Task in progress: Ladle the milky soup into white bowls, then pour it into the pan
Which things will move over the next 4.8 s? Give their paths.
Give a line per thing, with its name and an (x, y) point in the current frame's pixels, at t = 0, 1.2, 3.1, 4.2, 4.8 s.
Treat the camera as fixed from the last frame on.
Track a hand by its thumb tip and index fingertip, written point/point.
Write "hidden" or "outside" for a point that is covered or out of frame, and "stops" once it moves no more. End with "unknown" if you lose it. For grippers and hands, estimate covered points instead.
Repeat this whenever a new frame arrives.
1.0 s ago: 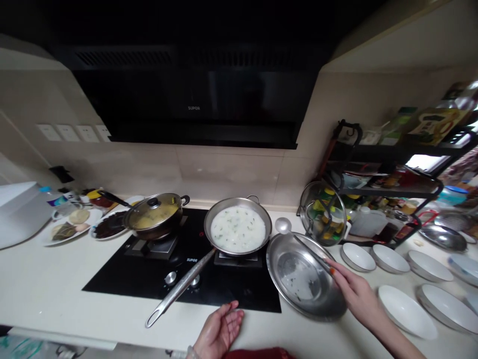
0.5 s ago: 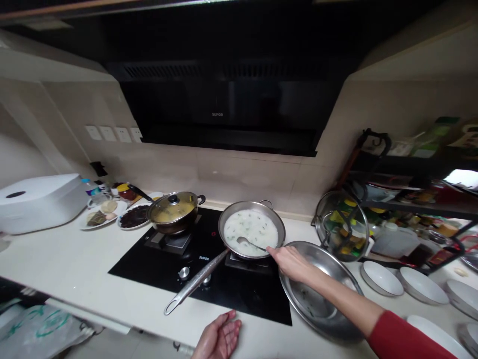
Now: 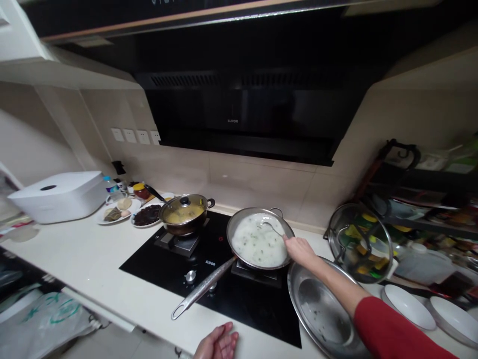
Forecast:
metal ladle: (275, 230) (286, 249) (358, 313) (279, 255) (292, 261)
left hand: (228, 322)/(230, 324) (239, 319)/(241, 323) (248, 322)/(251, 327) (235, 324)/(238, 326) (243, 323)/(246, 326)
right hand: (291, 244)/(284, 238) (300, 254)/(294, 257) outside/(375, 348) (296, 263)/(291, 261) (314, 271)/(309, 270)

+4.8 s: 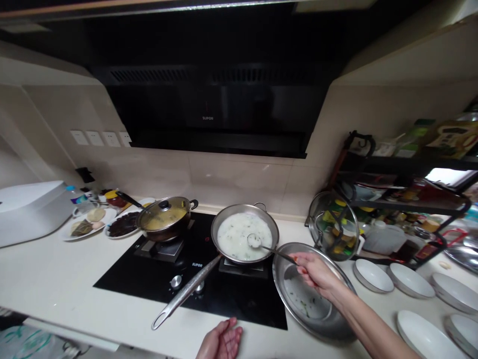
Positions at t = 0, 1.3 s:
metal ladle: (274, 251) (309, 252)
right hand: (293, 258)/(289, 257) (334, 275)/(323, 269)

